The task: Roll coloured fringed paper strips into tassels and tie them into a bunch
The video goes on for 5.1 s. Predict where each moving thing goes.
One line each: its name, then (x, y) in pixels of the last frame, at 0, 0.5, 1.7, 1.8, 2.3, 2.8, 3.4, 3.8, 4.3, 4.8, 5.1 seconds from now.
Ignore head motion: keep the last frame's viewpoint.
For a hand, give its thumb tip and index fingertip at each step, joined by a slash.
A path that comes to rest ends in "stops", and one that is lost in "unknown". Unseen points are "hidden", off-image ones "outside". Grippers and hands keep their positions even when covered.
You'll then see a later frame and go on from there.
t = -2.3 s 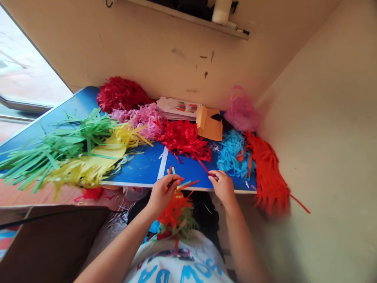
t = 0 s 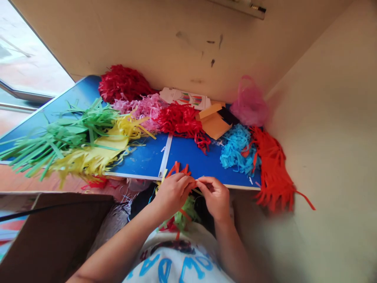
orange paper tassel: (181, 177) (189, 181) (189, 185) (184, 184) (184, 191) (174, 189) (190, 206) (188, 207) (191, 198) (192, 193) (199, 202)
thin white string: hidden hidden (205, 195) (201, 194) (214, 203) (226, 190) (198, 189) (197, 189) (219, 200) (220, 177) (221, 177)
left hand: (193, 182)/(195, 183) (194, 185)/(194, 185) (185, 183)/(184, 186) (178, 178)/(177, 180) (208, 197)/(203, 201) (196, 190)/(193, 193) (196, 189)/(192, 186) (197, 191)/(193, 189) (197, 196)/(192, 195) (204, 202)/(207, 198) (201, 198)/(203, 196)
right hand: (198, 181)/(197, 181) (199, 185)/(200, 180) (212, 192)/(210, 193) (211, 199)/(210, 200) (221, 200)/(220, 201) (289, 183)/(283, 184) (203, 190)/(197, 197) (200, 191)/(196, 197) (258, 186)/(251, 195) (231, 139)/(231, 138) (238, 139)/(238, 138)

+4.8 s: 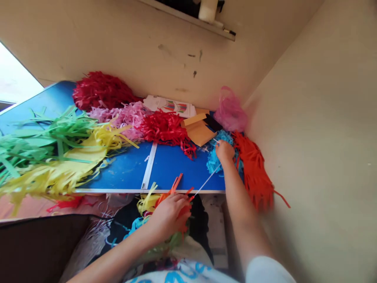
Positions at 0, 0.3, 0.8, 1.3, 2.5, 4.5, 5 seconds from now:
orange paper tassel: (177, 203) (184, 211) (173, 225) stops
light blue paper tassel: (216, 160) (218, 159) (206, 163) (165, 219) (163, 224) (161, 236) (173, 209)
thin white string: (206, 182) (207, 183) (194, 200) (197, 201) (192, 199) (217, 247) hidden
left hand: (190, 211)/(193, 207) (186, 207)/(188, 204) (184, 176)/(188, 172) (173, 201)/(172, 200) (167, 203)/(165, 204) (176, 211)/(179, 208) (158, 132)/(162, 132)
right hand: (215, 145)/(215, 143) (222, 144)/(222, 143) (191, 185)/(188, 184) (176, 197)/(174, 197) (171, 203)/(172, 203) unknown

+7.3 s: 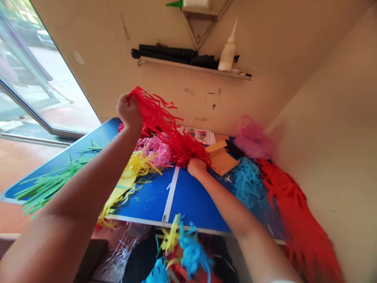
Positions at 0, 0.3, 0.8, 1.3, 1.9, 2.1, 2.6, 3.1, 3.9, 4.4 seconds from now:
red fringed paper strip: (152, 112) (121, 117) (187, 194) (191, 197) (198, 197) (199, 198) (194, 197) (196, 197) (191, 194) (191, 194)
left hand: (133, 90)/(140, 91) (140, 134)/(140, 132) (182, 214)/(192, 207) (195, 216)/(199, 215) (200, 218)/(204, 210) (198, 216)/(203, 210) (173, 204)/(181, 201) (189, 200)/(191, 202) (184, 189)/(181, 192) (186, 189)/(180, 193)
right hand: (191, 163)/(190, 163) (180, 172)/(179, 172) (207, 193)/(201, 185) (203, 218)/(212, 201) (200, 213)/(202, 196) (210, 199)/(214, 188) (207, 207)/(200, 204) (213, 274)/(208, 267) (197, 190)/(198, 191) (199, 191)/(199, 193)

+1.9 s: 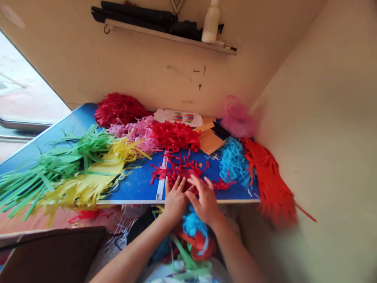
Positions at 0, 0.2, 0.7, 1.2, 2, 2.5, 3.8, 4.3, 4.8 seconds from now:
red fringed paper strip: (188, 175) (190, 177) (184, 176) (187, 176) (182, 174) (182, 175) (182, 170) stops
left hand: (191, 193)/(195, 186) (190, 192)/(193, 187) (165, 185)/(173, 181) (180, 179)/(183, 181) (175, 171)/(172, 174) (177, 170)/(171, 175) (176, 173)/(175, 175) (176, 168)/(171, 173) (175, 171)/(179, 172)
right hand: (191, 188)/(192, 174) (199, 175)/(203, 166) (197, 183)/(191, 182) (203, 231)/(199, 227) (187, 170)/(188, 171) (189, 171)/(190, 173) (188, 172)/(188, 174) (187, 168)/(189, 170) (189, 168)/(189, 168)

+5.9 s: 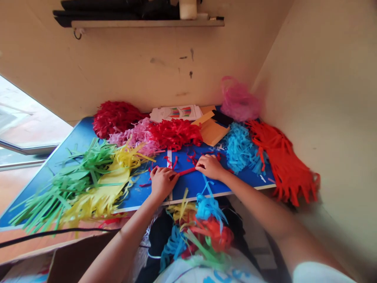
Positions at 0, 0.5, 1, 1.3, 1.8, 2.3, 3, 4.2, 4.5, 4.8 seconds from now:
red fringed paper strip: (186, 171) (187, 170) (186, 169) (186, 170) (186, 169) (185, 165) (185, 208) (182, 219) (182, 224) (183, 224)
left hand: (178, 173)/(177, 176) (178, 173)/(185, 174) (181, 171)/(184, 172) (180, 172)/(180, 175) (178, 171)/(182, 169) (181, 168)/(185, 170) (177, 192)/(180, 191) (178, 195)/(181, 194) (181, 200)/(184, 199) (185, 202)/(187, 201)
right hand: (196, 167)/(197, 169) (195, 166)/(195, 166) (189, 167)/(189, 167) (192, 168)/(193, 170) (194, 166)/(193, 167) (191, 167)/(191, 168) (180, 193)/(184, 189) (187, 190)/(186, 188) (188, 196)/(187, 196) (190, 200)/(187, 201)

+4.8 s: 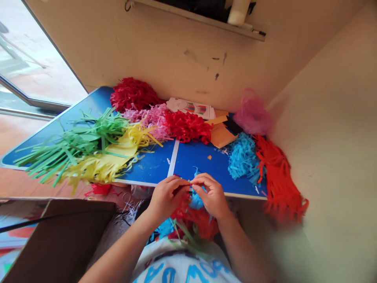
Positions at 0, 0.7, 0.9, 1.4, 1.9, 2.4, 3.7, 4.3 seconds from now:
red fringed paper strip: (182, 204) (182, 203) (183, 201) (183, 208) (177, 210) (198, 236) (186, 222) (187, 223)
thin white string: hidden hidden hidden (212, 190) (219, 207) (234, 216) (203, 186) (203, 186)
left hand: (188, 186)/(190, 186) (190, 190)/(191, 188) (188, 191)/(191, 193) (183, 191)/(181, 193) (178, 188)/(172, 188) (222, 210)/(218, 214) (189, 193)/(186, 191) (191, 196)/(187, 192)
right hand: (193, 186)/(190, 186) (195, 189)/(195, 190) (196, 190)/(194, 191) (221, 187)/(219, 186) (223, 208)/(220, 208) (251, 213)/(247, 215) (198, 197)/(192, 201) (201, 195)/(195, 201)

